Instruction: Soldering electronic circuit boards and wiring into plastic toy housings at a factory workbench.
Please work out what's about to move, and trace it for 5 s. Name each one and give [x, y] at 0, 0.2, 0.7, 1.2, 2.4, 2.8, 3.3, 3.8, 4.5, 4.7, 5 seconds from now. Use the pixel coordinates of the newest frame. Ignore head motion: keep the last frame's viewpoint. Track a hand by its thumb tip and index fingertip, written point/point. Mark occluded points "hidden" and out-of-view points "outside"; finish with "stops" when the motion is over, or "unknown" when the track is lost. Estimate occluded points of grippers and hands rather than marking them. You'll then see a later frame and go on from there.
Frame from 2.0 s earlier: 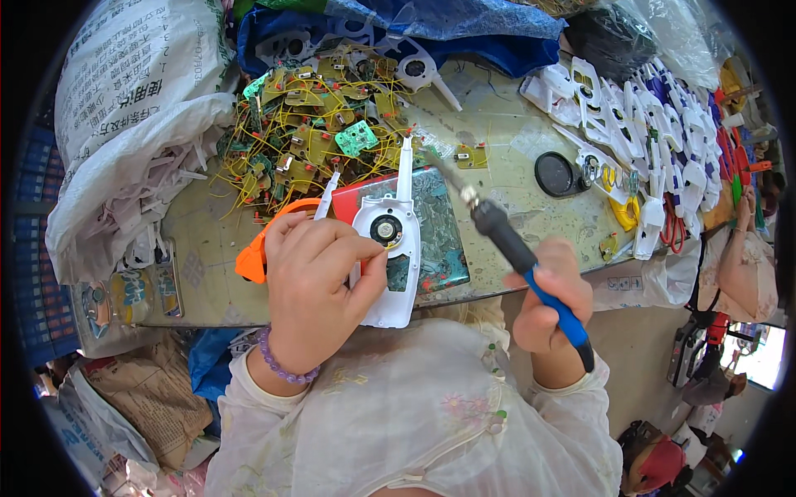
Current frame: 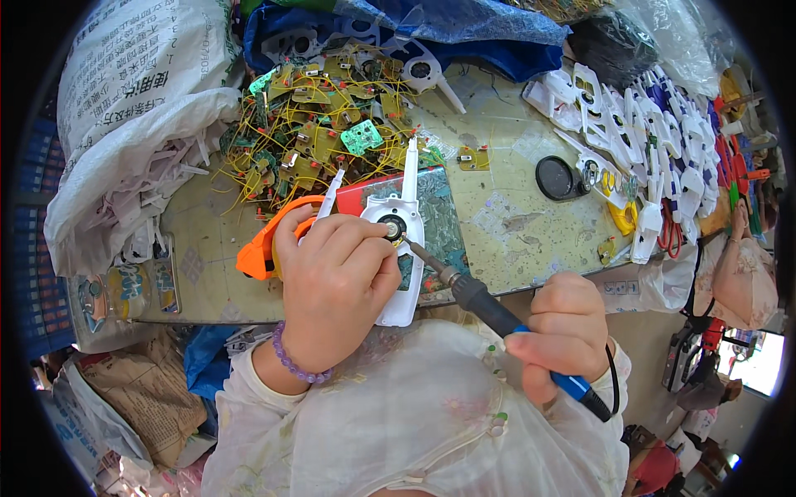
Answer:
blue and black soldering iron: [500, 318] [527, 311] [683, 258] [660, 191] [644, 186] stops
white toy front housing with speaker: [398, 248] [402, 245] [404, 242] [390, 238] [332, 252] [241, 342] [271, 367] hidden hidden hidden hidden
white toy back housing: [322, 216] [322, 216] [322, 216] [322, 216] hidden [228, 376] [270, 375] hidden hidden hidden hidden
left hand: [382, 254]/[384, 252] [384, 252]/[386, 250] [384, 247]/[385, 248] [405, 339]/[426, 304] [349, 301]/[309, 244] [249, 388]/[233, 320] [274, 386]/[265, 356] [290, 337]/[282, 317] [161, 180]/[163, 170] [167, 165]/[168, 154] [150, 210]/[148, 188]
right hand: [506, 368]/[503, 346] [563, 370]/[552, 333] [705, 307]/[693, 284] [695, 182]/[679, 187] [351, 193]/[333, 191] [423, 166]/[399, 112] [513, 209]/[517, 158] [494, 225]/[494, 187] [495, 238]/[490, 221] [497, 242]/[490, 229] [497, 238]/[489, 229]

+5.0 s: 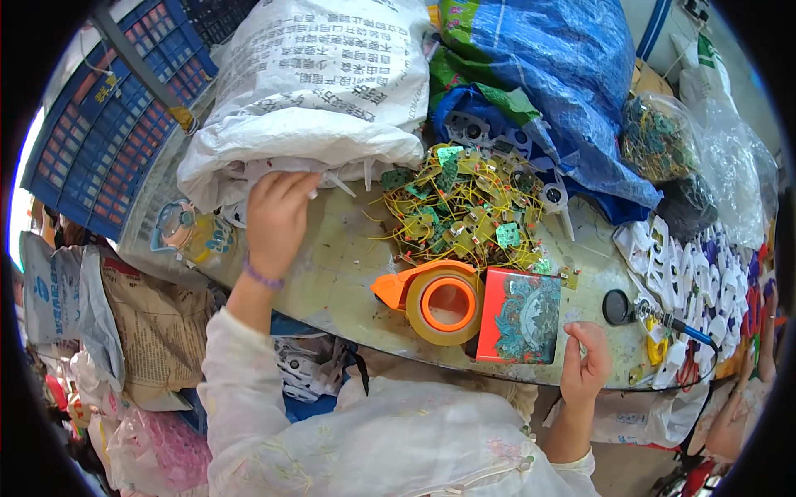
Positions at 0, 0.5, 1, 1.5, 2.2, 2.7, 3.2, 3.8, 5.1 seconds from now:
white toy back housing: [298, 186] [401, 286] [425, 311] [444, 311] [444, 311] [444, 311] [444, 311] [450, 295] [454, 290]
green circuit board with yellow wires: [449, 155] [449, 155] [449, 155] [449, 155] [452, 152] [451, 155] [523, 247] [516, 306] [516, 310]
left hand: [303, 195]/[314, 175] [380, 374]/[389, 368] [394, 377]/[412, 384] [441, 244]/[430, 187] [454, 183]/[451, 156] [433, 160]/[429, 150] [488, 265]/[498, 253] [460, 336]/[470, 316] [481, 326]/[489, 315]
right hand: [571, 340]/[571, 331] [505, 313]/[506, 285] [483, 299]/[468, 282] [494, 333]/[483, 321] [498, 340]/[503, 313] [515, 338]/[524, 313] [518, 288]/[521, 264] [524, 299]/[524, 284] [496, 339]/[505, 329]

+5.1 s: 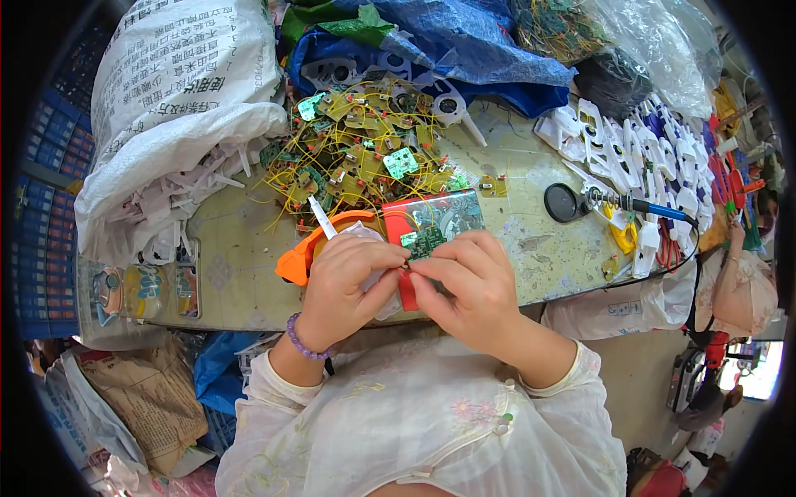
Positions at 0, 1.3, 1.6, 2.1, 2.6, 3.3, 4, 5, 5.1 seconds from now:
blue and black soldering iron: [639, 205] [638, 205] [672, 222] [599, 307] [533, 329] [522, 322] [519, 316] [542, 286] [544, 282]
left hand: [399, 273]/[400, 259] [396, 272]/[397, 265] [403, 272]/[404, 265] [402, 274]/[405, 272] [397, 279]/[400, 275] [401, 278]/[401, 273] [400, 278]/[401, 276] [395, 288]/[402, 273] [385, 293]/[401, 273]
right hand: [418, 283]/[420, 269] [647, 219]/[645, 226] [693, 229]/[688, 228] [606, 349]/[621, 329] [526, 370]/[543, 349] [515, 359]/[534, 338] [515, 348]/[529, 331] [565, 319]/[569, 299] [568, 315]/[571, 295]

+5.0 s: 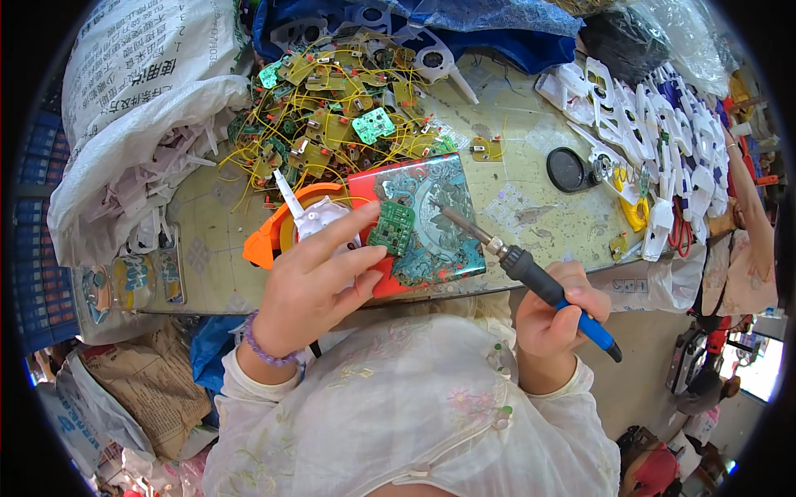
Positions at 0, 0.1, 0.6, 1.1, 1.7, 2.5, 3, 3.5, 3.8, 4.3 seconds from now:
blue and black soldering iron: [537, 280] [539, 275] [533, 269] [542, 275] [521, 279] [395, 205] [382, 204] [385, 203] [461, 200] [494, 330]
green circuit board with yellow wires: [392, 229] [392, 229] [395, 229] [394, 250] [388, 257] [369, 241] stops
left hand: [369, 270]/[374, 255] [358, 277]/[372, 256] [362, 256]/[366, 244] [376, 259]/[375, 249] [375, 274]/[374, 267] [359, 273]/[356, 261] [360, 264]/[358, 256] [366, 265]/[363, 256] stops
right hand: [563, 315]/[570, 290] [568, 311]/[572, 286] [561, 298]/[570, 272] [561, 301]/[565, 279] [510, 320]/[530, 289] [398, 267]/[384, 241] [396, 270]/[377, 244] [399, 271]/[379, 240] [478, 289]/[496, 202] [566, 381]/[560, 340]

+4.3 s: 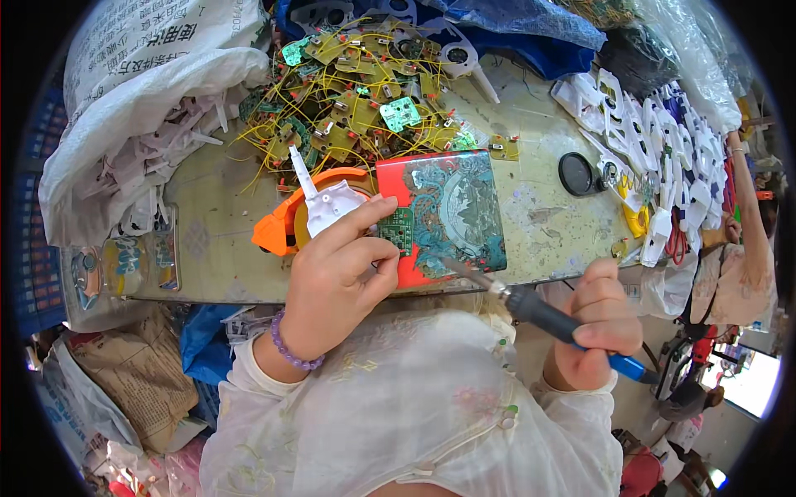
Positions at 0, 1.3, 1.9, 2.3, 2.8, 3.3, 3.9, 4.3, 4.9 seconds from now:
blue and black soldering iron: [545, 317] [518, 304] [556, 297] [704, 258] [652, 179] [653, 190] stops
green circuit board with yellow wires: [396, 231] [396, 228] [396, 230] [392, 226] [387, 228] [394, 224] [320, 215] [307, 208] [313, 212]
left hand: [389, 258]/[386, 251] [391, 259]/[387, 252] [392, 259]/[388, 252] [383, 255]/[382, 247] [384, 258]/[382, 250] [413, 237]/[387, 197] [299, 230]/[290, 190] [297, 223]/[281, 184] [304, 229]/[293, 194]
right hand: [591, 369]/[581, 332] [546, 328]/[547, 311] [609, 323]/[594, 304] [726, 276]/[717, 268] [660, 165]/[653, 173] [623, 217]/[631, 208] [359, 220]/[321, 170] [370, 217]/[355, 204] [378, 250]/[364, 243]

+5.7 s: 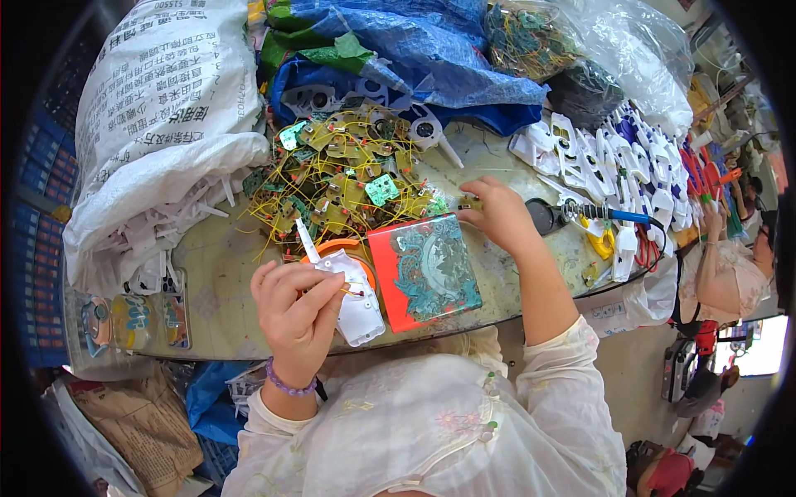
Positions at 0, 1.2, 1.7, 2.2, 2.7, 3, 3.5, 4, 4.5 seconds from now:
blue and black soldering iron: [606, 214] [606, 214] [606, 214] [606, 214] [608, 213] [657, 267] [521, 350] [508, 346] [501, 346]
green and tan circuit board with yellow wire: [471, 205] [406, 272] stops
left hand: [341, 290]/[342, 281] [372, 301]/[373, 293] [376, 309]/[378, 300] [387, 314]/[396, 305] [380, 311]/[384, 305] [392, 304]/[391, 297] stops
right hand: [468, 211]/[467, 192] [413, 302]/[410, 286] [418, 287]/[419, 256] [519, 258]/[532, 241] [627, 205]/[623, 209] [680, 289]/[678, 286] [541, 384]/[542, 360] [524, 379]/[526, 359] [513, 378]/[518, 362]

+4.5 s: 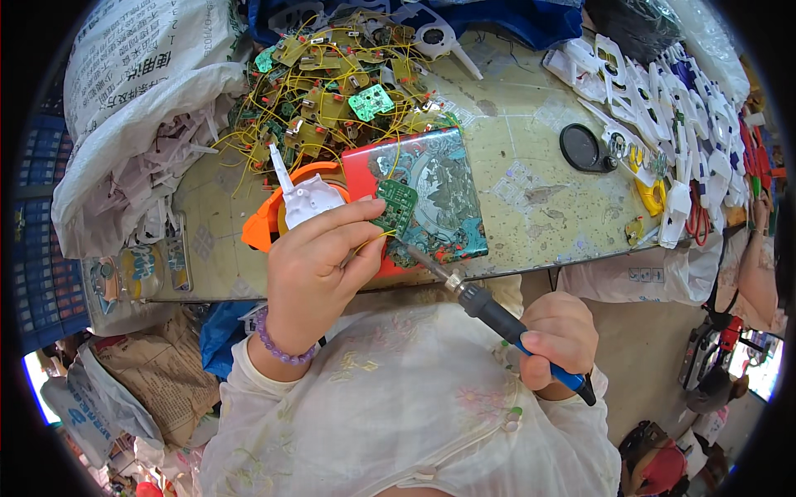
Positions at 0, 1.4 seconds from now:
blue and black soldering iron: [500, 319] [538, 263]
right hand: [517, 358]/[526, 338] [530, 341]/[551, 305]

